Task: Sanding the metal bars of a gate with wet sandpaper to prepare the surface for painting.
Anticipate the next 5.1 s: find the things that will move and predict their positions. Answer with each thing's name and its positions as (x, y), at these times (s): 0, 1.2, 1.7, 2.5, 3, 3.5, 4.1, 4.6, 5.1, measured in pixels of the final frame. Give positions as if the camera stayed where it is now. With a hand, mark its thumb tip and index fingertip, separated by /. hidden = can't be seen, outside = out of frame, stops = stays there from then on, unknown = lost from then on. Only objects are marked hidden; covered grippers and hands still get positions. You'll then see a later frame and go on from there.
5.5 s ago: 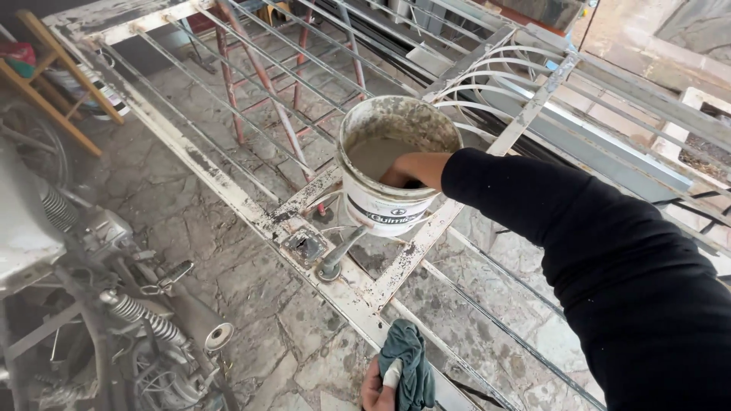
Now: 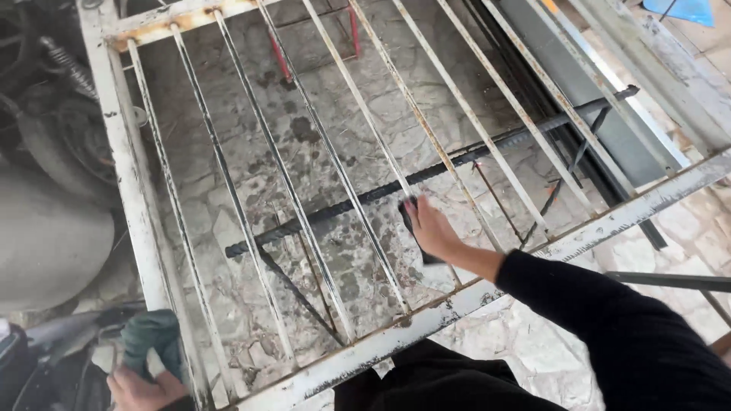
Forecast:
black sandpaper sheet: (416, 228) (351, 111) (373, 135) (374, 143) (368, 142) (373, 153) (365, 144) (337, 78) (360, 135)
right hand: (407, 206)/(409, 210) (354, 113)/(339, 85) (358, 154)/(340, 133) (368, 122)/(376, 117) (362, 122)/(371, 108) (368, 136)/(375, 140) (365, 134)/(345, 97) (341, 64)/(335, 58) (356, 134)/(358, 99)

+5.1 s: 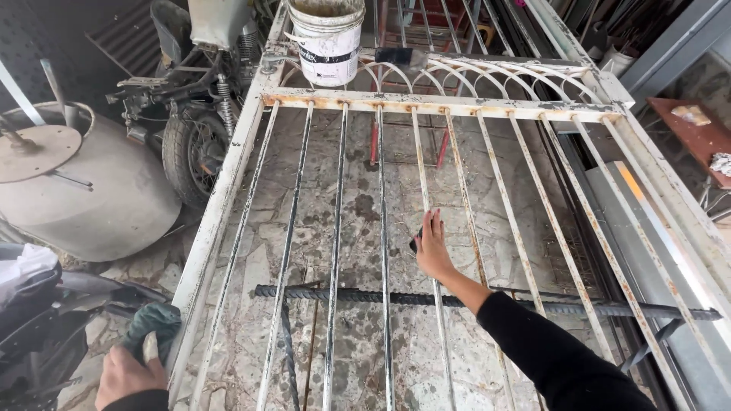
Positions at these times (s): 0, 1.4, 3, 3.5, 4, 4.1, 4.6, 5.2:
black sandpaper sheet: (418, 240) (421, 211) (409, 151) (419, 145) (410, 167) (408, 179) (413, 232) (417, 238)
green rag: (153, 328) (154, 331) hidden hidden (145, 340) (143, 343) (150, 335) (153, 328)
left hand: (151, 334)/(128, 360) (150, 355)/(127, 359) unknown
right hand: (415, 238)/(428, 209) (418, 200)/(424, 194) (406, 152)/(410, 127) (409, 160)/(407, 142) (410, 141)/(417, 143) (409, 159)/(415, 159) (419, 211)/(421, 217) (423, 220)/(425, 223)

